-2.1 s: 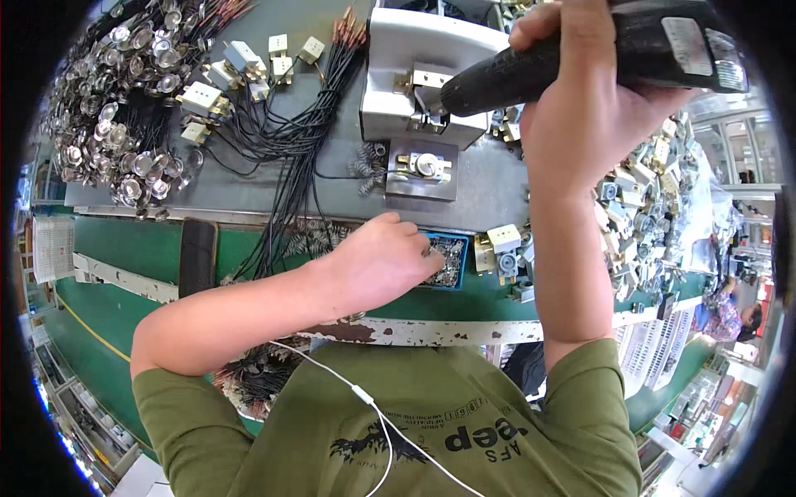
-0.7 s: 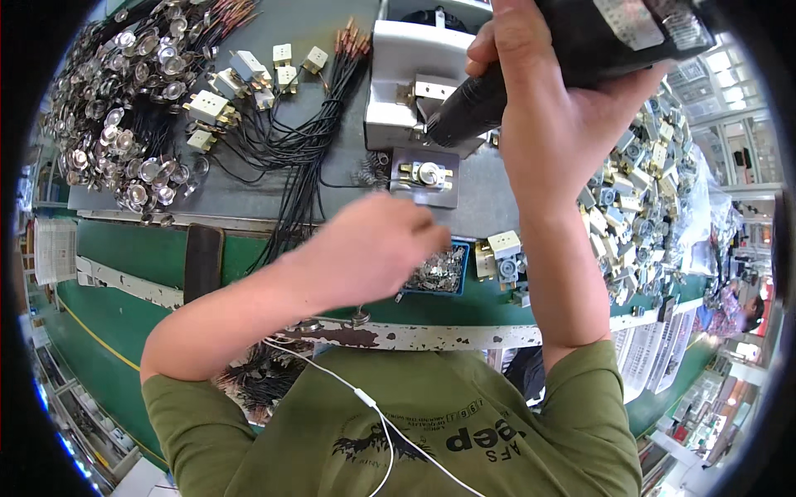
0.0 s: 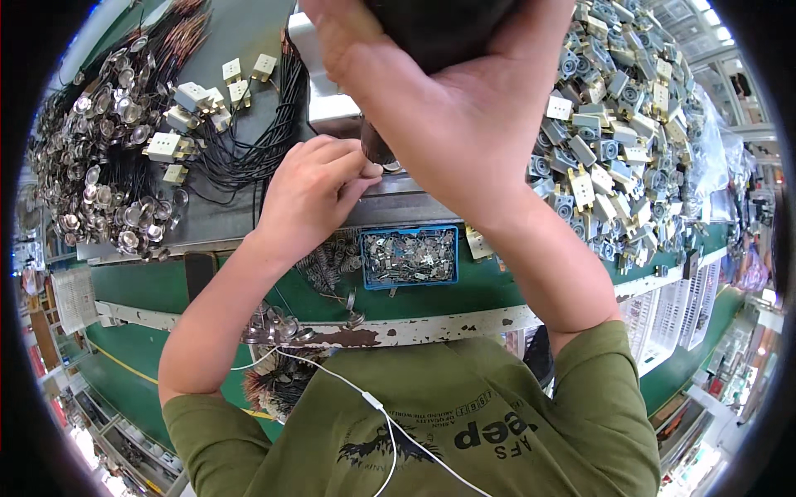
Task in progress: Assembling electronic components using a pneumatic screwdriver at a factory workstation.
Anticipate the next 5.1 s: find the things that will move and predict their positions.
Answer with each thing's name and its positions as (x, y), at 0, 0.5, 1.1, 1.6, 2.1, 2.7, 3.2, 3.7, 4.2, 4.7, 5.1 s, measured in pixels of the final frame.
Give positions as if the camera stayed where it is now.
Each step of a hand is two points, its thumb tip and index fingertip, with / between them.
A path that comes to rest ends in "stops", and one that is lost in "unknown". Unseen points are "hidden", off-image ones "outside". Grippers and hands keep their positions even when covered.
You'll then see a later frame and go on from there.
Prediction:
black powered screwdriver: (423, 31) (377, 27) (360, 119) (361, 107) (494, 25) (495, 14) stops
thermostat housing with fitted metal capsule: (392, 166) (392, 166) (392, 166) (392, 166) (397, 162) (175, 78) (176, 104) stops
grey thermostat housing with brass tabs: hidden hidden hidden hidden hidden (493, 81) (475, 145) (401, 167) (392, 159) stops
round metal capsule with black lead: hidden hidden hidden hidden hidden hidden hidden hidden (347, 310) (389, 239) (420, 239)
small coil spring: hidden hidden hidden hidden hidden hidden hidden (266, 149) (249, 238) hidden hidden
left hand: (362, 184)/(361, 174) (364, 184)/(365, 177) (374, 179)/(352, 163) (375, 179)/(363, 159) (386, 182)/(383, 153) (203, 101)/(197, 73) (320, 181)/(311, 163) (273, 158)/(270, 140) (253, 242)/(259, 228) (283, 160)/(280, 142) (330, 175)/(336, 155)
right hand: (309, 28)/outside (283, 14)/outside (255, 64)/outside (266, 80)/outside outside (527, 77)/(501, 47) (487, 163)/(474, 116) (416, 185)/(402, 159) (369, 302)/(333, 278) (390, 252)/(381, 240) (434, 224)/(420, 203)

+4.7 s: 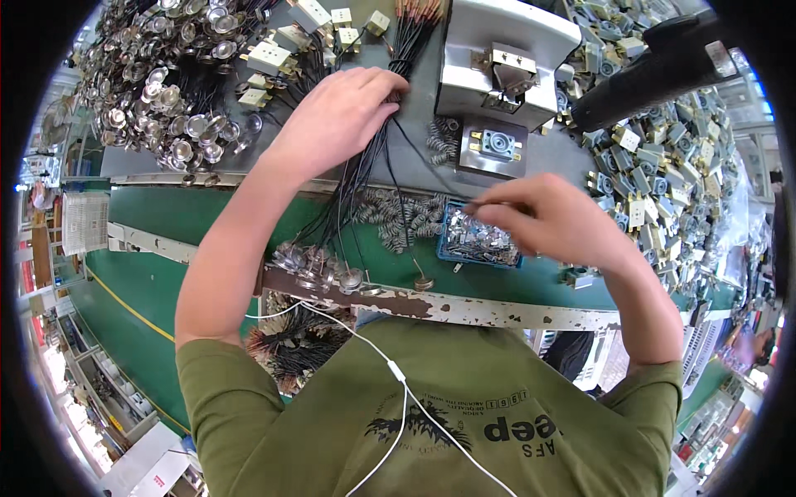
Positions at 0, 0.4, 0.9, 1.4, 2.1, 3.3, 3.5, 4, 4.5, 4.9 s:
round metal capsule with black lead: (488, 211) (513, 219) (543, 229) (552, 205) (544, 194) (529, 173) (537, 175) (508, 195) (492, 220) (509, 143)
left hand: (399, 108)/(402, 91) (455, 135)/(469, 119) (494, 144)/(496, 138) (479, 196)/(501, 184) (462, 181)/(482, 171) (452, 182)/(476, 171) (475, 192)/(482, 176) (474, 209)/(462, 188) (461, 229)/(484, 206) (500, 159)/(509, 131)
right hand: (487, 222)/(477, 210) (524, 211)/(516, 189) (521, 238)/(530, 207) (534, 222)/(537, 180) (544, 195)/(519, 174) (524, 197)/(521, 162) (521, 193)/(531, 147) (508, 220)/(497, 176) (526, 185)/(528, 138) (559, 162)/(565, 124)

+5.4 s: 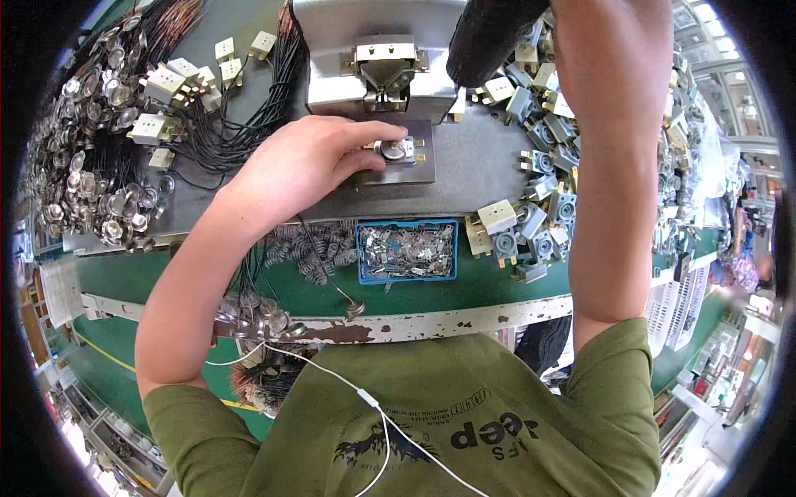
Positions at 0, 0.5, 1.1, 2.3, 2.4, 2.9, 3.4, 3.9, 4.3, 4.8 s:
black powered screwdriver: (498, 27) (585, 32) outside outside outside outside outside (549, 30) (536, 34) (483, 54)

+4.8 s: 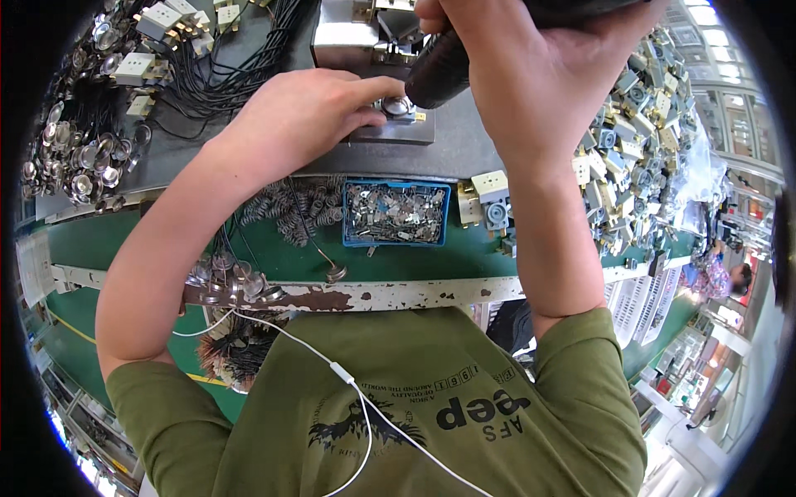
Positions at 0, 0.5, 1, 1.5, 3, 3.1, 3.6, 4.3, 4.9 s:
black powered screwdriver: (510, 22) (567, 38) outside outside outside outside (414, 11) outside outside
grey thermostat housing with brass tabs: (399, 109) (399, 109) (399, 109) (399, 109) (399, 109) (399, 109) (399, 109) (396, 105) (368, 48)
round metal capsule with black lead: (397, 107) (398, 103) (398, 103) (398, 103) (398, 103) (398, 103) (398, 103) (391, 97) (339, 35)
left hand: (376, 119)/(390, 91) (382, 225)/(388, 220) (398, 231)/(408, 221) (394, 229)/(410, 215) (360, 129)/(360, 117) (360, 129)/(360, 118) (371, 122)/(354, 97) (378, 129)/(382, 92) (318, 58)/(349, 25)

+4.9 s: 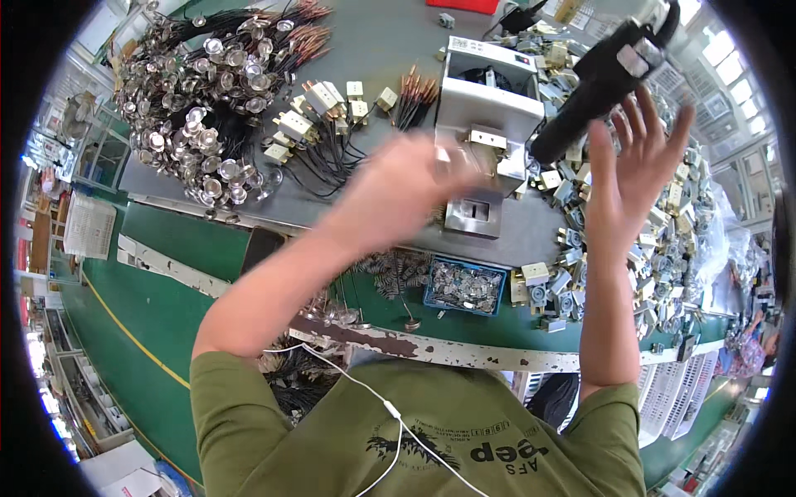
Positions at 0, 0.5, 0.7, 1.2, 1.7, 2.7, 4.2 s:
grey thermostat housing with brass tabs: (458, 162) (379, 87) stops
grey thermostat housing with brass tabs: hidden hidden hidden hidden (595, 191) (478, 209) (479, 208)
left hand: (425, 164)/(448, 144) (334, 217)/(339, 194) (396, 212)/(403, 197) (435, 196)/(431, 189) (424, 200)/(430, 189) (374, 179)/(378, 165) (470, 212)/(472, 202)
right hand: (594, 126)/(679, 106) (529, 296)/(554, 260) (515, 299)/(521, 269) (563, 297)/(567, 275) (593, 198)/(598, 168) (484, 224)/(489, 214) (492, 273)/(495, 245)

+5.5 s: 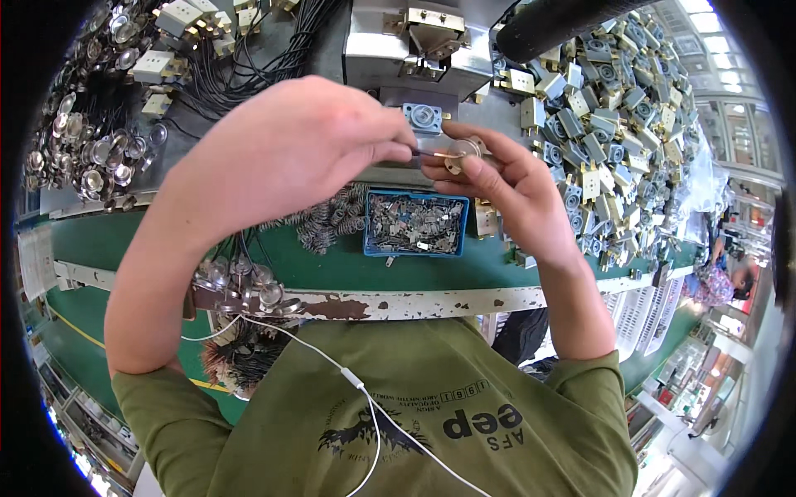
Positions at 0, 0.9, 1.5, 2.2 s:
round metal capsule with black lead: (463, 155) (460, 145) (439, 176) (419, 155)
left hand: (389, 153)/(393, 141) (393, 137)/(389, 124) (372, 177)/(370, 174) (352, 165)/(352, 161)
right hand: (466, 159)/(446, 125) (470, 139)/(447, 115) (439, 173)/(420, 165) (420, 151)/(404, 141)

